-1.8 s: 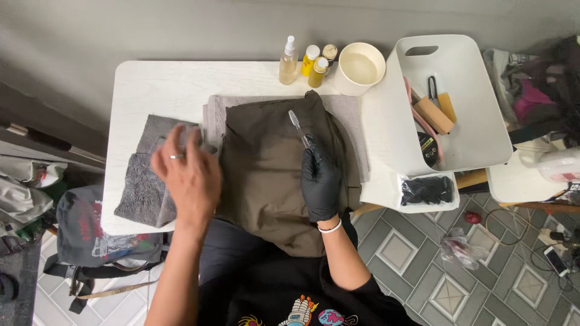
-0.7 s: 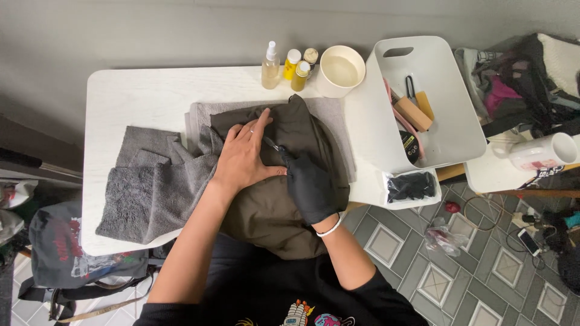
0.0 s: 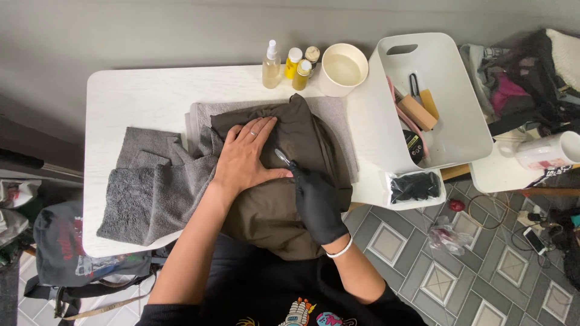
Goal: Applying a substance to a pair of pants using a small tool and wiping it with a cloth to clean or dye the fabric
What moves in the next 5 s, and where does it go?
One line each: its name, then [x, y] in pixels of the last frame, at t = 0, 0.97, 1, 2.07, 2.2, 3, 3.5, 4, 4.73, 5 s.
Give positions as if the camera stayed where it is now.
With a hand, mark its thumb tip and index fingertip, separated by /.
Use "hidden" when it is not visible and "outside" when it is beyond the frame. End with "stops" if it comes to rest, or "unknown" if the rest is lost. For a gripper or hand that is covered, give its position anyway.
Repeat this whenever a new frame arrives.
small toothbrush: [290, 164] [295, 161] [295, 164] [300, 161] [300, 155] [298, 150] [292, 147] [287, 147] [286, 164] [278, 146]
left hand: [292, 178]/[275, 119] [293, 177]/[281, 123] [293, 177]/[281, 123] [292, 177]/[280, 123] [292, 177]/[279, 123] [293, 177]/[279, 122] [293, 178]/[279, 122] [291, 177]/[278, 117] [290, 179]/[269, 108] [286, 180]/[267, 116]
right hand: [288, 181]/[293, 162] [287, 174]/[293, 150] [287, 174]/[293, 150] [305, 174]/[307, 153] [299, 172]/[304, 154] [300, 167]/[301, 150] [288, 158]/[291, 141] [279, 159]/[284, 141] [281, 173]/[301, 152] [275, 165]/[278, 149]

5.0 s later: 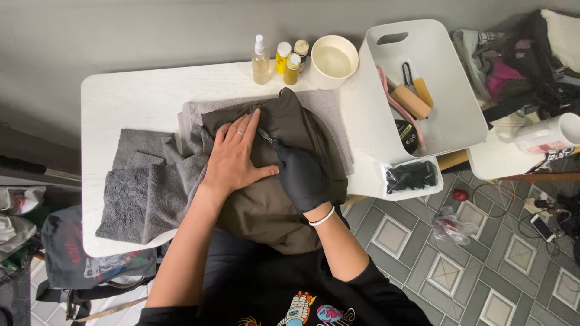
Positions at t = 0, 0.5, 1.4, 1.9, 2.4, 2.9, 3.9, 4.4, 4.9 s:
small toothbrush: [271, 141] [270, 145] [269, 157] [269, 162] [273, 165] [277, 165] [286, 161] [291, 162] [292, 160]
left hand: [279, 175]/[257, 112] [280, 182]/[258, 121] [281, 184]/[257, 121] [281, 184]/[257, 121] [283, 183]/[258, 121] [284, 184]/[259, 121] [284, 183]/[267, 122] stops
right hand: [269, 160]/[271, 145] [273, 168]/[273, 147] [270, 183]/[273, 164] [269, 181]/[270, 159] [273, 191]/[275, 166] [277, 193]/[280, 165] [273, 172]/[281, 140] [282, 172]/[289, 145] [284, 179]/[294, 145]

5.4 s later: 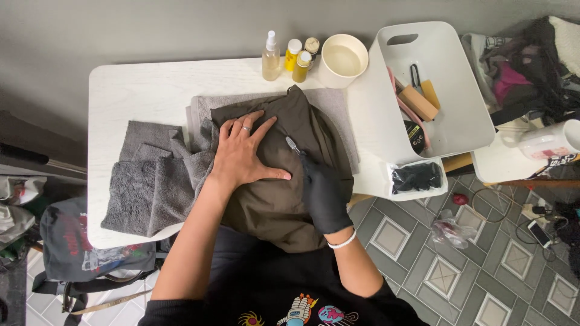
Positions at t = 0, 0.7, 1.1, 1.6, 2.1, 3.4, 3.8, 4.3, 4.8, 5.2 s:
small toothbrush: [298, 152] [296, 152] [292, 159] [285, 162] [284, 164] [306, 118] [310, 116] [308, 116] [308, 114] [302, 116]
dark gray towel: [157, 178] [157, 178] [157, 178] [157, 178] [157, 178] [157, 180] [181, 180] [187, 174] stops
left hand: [292, 180]/[275, 118] [292, 180]/[276, 117] [291, 180]/[276, 118] [291, 180]/[275, 118] [290, 183]/[274, 119] [221, 147]/[208, 145] [280, 142]/[276, 142] [281, 137]/[286, 126] [276, 150]/[285, 148] [282, 143]/[288, 134]
right hand: [308, 174]/[308, 147] [303, 165]/[308, 141] [297, 180]/[305, 156] [285, 187]/[296, 167] [278, 181]/[283, 165] [312, 125]/[314, 108] [316, 127]/[318, 109] [313, 131]/[315, 114] [313, 127]/[315, 109] [303, 130]/[305, 117]

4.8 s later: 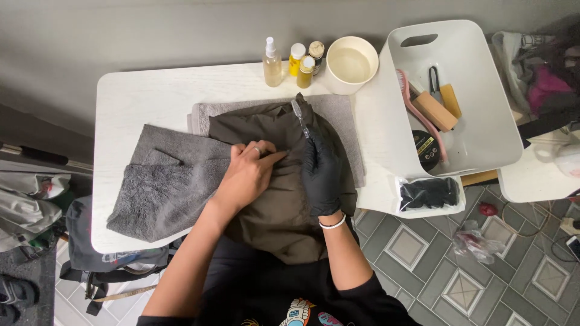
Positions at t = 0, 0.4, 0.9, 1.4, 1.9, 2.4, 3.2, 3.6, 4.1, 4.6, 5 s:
small toothbrush: [304, 126] [298, 127] [300, 123] [298, 126] [302, 125] [296, 131] [294, 130] [293, 132] [296, 130] [294, 132] [294, 134]
dark gray towel: [176, 186] [177, 185] [166, 183] [171, 186] [126, 194] [138, 192] stops
olive brown pants: [285, 179] [285, 179] [285, 179] [285, 179] [285, 179] [285, 179] [282, 176] [283, 160] [280, 163] [281, 159] [273, 166]
left hand: [271, 161]/[282, 158] [278, 155]/[284, 145] [231, 162]/[234, 145] [281, 182]/[275, 155] [177, 185]/[169, 159] [254, 197]/[248, 178] [266, 244]/[277, 237] [267, 221]/[267, 223] [314, 233]/[313, 228] [314, 229]/[316, 228] [268, 209]/[271, 192]
right hand: [309, 139]/[311, 121] [298, 142]/[301, 127] [306, 142]/[315, 122] [302, 141]/[311, 121] [307, 141]/[314, 124] [302, 144]/[308, 127] [302, 144]/[302, 132] [301, 147]/[302, 135] [302, 144]/[303, 130] [300, 139]/[308, 118] [296, 145]/[296, 123]

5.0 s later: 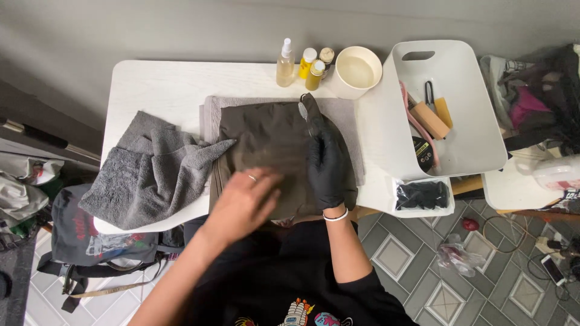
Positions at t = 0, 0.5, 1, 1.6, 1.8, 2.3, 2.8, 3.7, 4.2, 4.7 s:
small toothbrush: [309, 126] [286, 137] [230, 155] [234, 145] [237, 151] [233, 149] [231, 143] [235, 158] stops
dark gray towel: [150, 172] [135, 174] [130, 171] stops
left hand: [278, 196]/[282, 180] [232, 170]/[202, 126] [222, 169]/[207, 143] [216, 171]/[217, 139] [214, 170]/[213, 137] [215, 179]/[212, 138] stops
right hand: [310, 136]/[312, 116] [294, 148]/[288, 136] [241, 154]/[230, 150] [240, 142]/[230, 147] [246, 147]/[236, 152] [242, 146]/[232, 150] [240, 144]/[233, 144] [239, 153]/[233, 157] [243, 150]/[238, 157] [242, 151]/[238, 156]

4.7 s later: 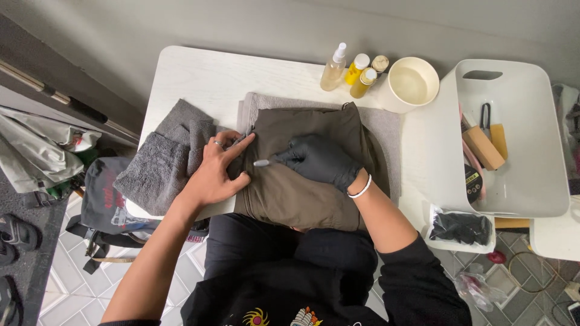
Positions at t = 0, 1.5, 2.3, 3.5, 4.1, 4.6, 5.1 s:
small toothbrush: [275, 161] [283, 154] [284, 166] [275, 150] [273, 158] [279, 157] [389, 82]
right hand: [281, 157]/[275, 160] [290, 155]/[296, 162] [294, 168]/[286, 164] [288, 152]/[272, 146] [282, 156]/[269, 161] [287, 156]/[291, 167] [393, 106]/[387, 94]

